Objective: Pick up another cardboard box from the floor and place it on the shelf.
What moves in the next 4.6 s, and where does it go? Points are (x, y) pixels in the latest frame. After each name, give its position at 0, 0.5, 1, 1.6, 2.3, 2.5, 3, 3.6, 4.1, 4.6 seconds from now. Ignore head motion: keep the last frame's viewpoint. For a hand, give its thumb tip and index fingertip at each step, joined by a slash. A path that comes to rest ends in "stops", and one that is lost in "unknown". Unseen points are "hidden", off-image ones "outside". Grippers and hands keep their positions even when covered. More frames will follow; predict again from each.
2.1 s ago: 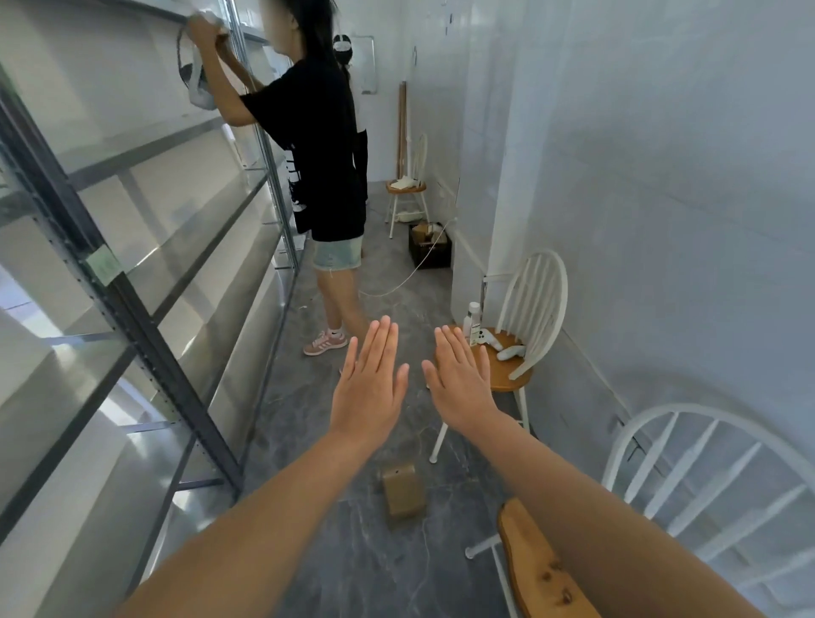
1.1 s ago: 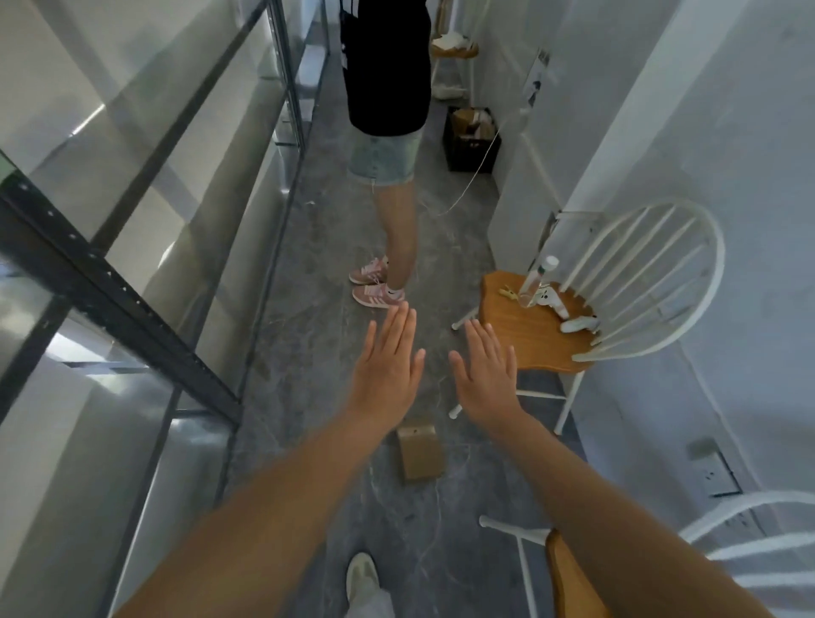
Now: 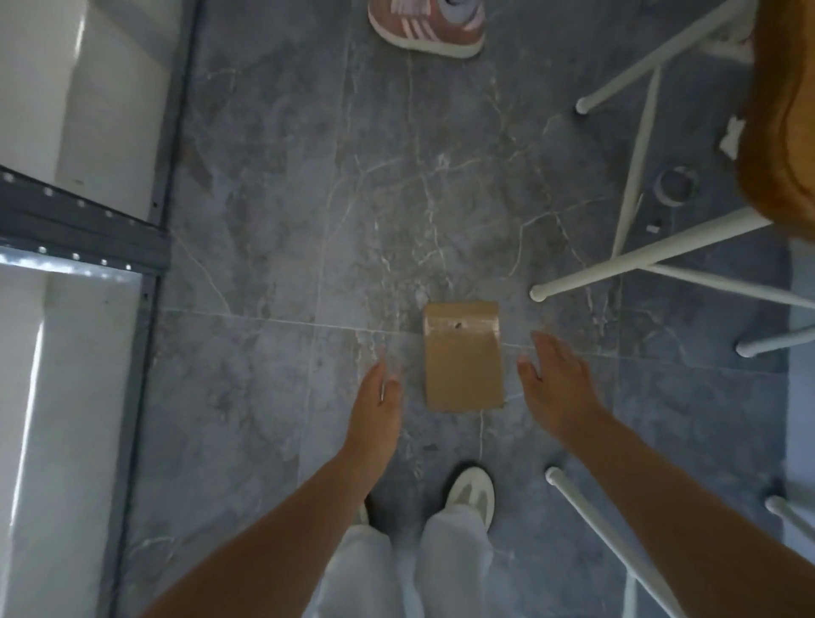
brown cardboard box: (462, 356) (463, 355) (383, 352) (163, 395) hidden hidden hidden hidden hidden hidden
left hand: (392, 379)/(381, 361) (422, 349)/(436, 351) (325, 367)/(339, 359) (28, 492)/(29, 433) unknown
right hand: (523, 358)/(535, 333) (496, 340)/(496, 339) (419, 312)/(413, 310) (224, 281)/(245, 300) unknown

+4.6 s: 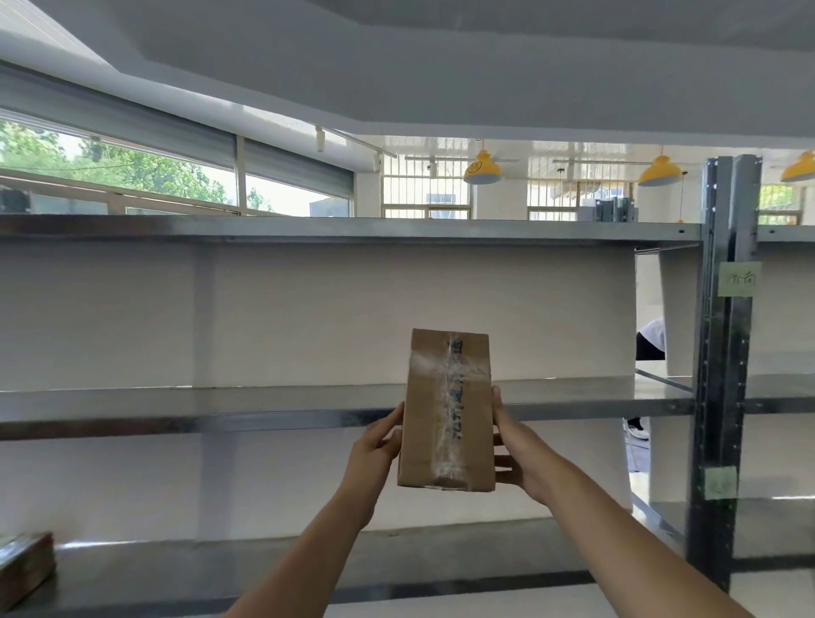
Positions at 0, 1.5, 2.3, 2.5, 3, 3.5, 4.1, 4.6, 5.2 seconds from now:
brown cardboard box: (448, 409) (441, 423) (435, 444) (435, 454) (426, 447) (413, 447) (423, 459) (428, 467) (433, 435)
left hand: (403, 426)/(412, 405) (398, 424)/(407, 415) (390, 441)/(390, 411) (385, 462)/(391, 422) (372, 438)/(386, 444) (376, 448)/(377, 446) (356, 457)/(360, 445) (368, 457)/(379, 449) (365, 425)/(390, 421)
right hand: (492, 387)/(463, 421) (481, 410)/(461, 419) (469, 404)/(449, 417) (467, 415)/(450, 431) (461, 430)/(452, 419) (449, 438)/(447, 418) (479, 471)/(462, 445) (463, 496)/(482, 417) (479, 475)/(494, 419)

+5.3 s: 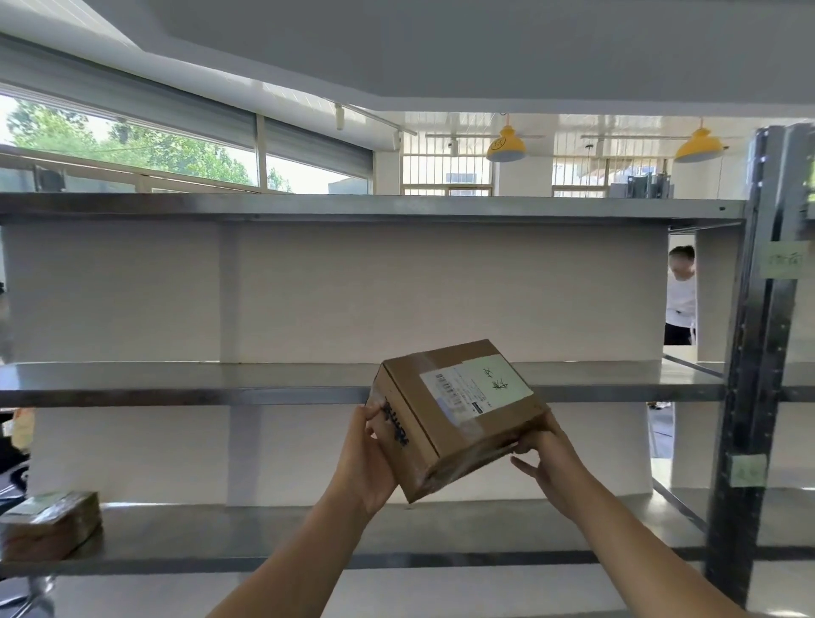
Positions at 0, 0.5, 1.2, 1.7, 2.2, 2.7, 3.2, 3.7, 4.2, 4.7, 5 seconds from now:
brown cardboard box: (456, 415) (466, 411) (442, 424) (461, 434) (472, 423) (421, 448) (175, 502) outside outside outside outside
left hand: (384, 402)/(410, 403) (378, 393)/(406, 390) (376, 407)/(361, 419) (401, 417)/(412, 420) (413, 411)/(427, 416) (356, 442)/(377, 448) (68, 504)/(107, 519) outside outside outside outside
right hand: (519, 453)/(515, 400) (526, 417)/(518, 397) (531, 397)/(495, 407) (502, 409)/(490, 399) (517, 391)/(491, 383) (466, 410)/(439, 399) (236, 442)/(208, 436) outside outside outside outside

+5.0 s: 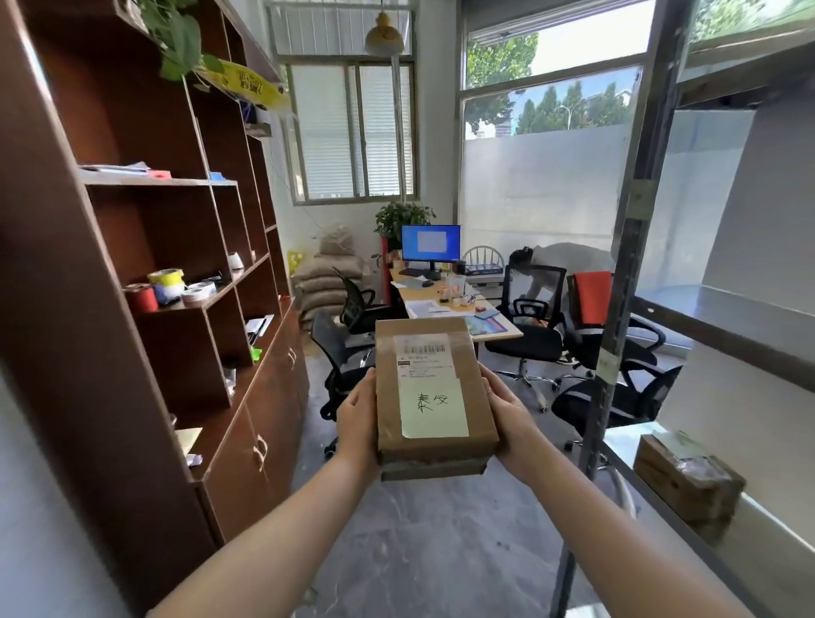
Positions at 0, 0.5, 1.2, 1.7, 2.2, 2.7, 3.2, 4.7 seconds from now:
brown cardboard box: (433, 398) (408, 378) (383, 337) (412, 323) (457, 300) (509, 305) (539, 297) (584, 275)
left hand: (377, 373)/(396, 384) (362, 358)/(376, 367) (351, 319)/(361, 328) (384, 306)/(393, 313) (433, 282)/(439, 290) (489, 287)/(495, 294) (523, 276)/(533, 285) (565, 248)/(588, 250)
right hand: (478, 382)/(467, 365) (444, 361)/(434, 349) (409, 324)/(407, 317) (437, 313)/(435, 307) (480, 294)/(479, 288) (532, 299)/(534, 294) (560, 294)/(566, 285) (598, 288)/(617, 266)

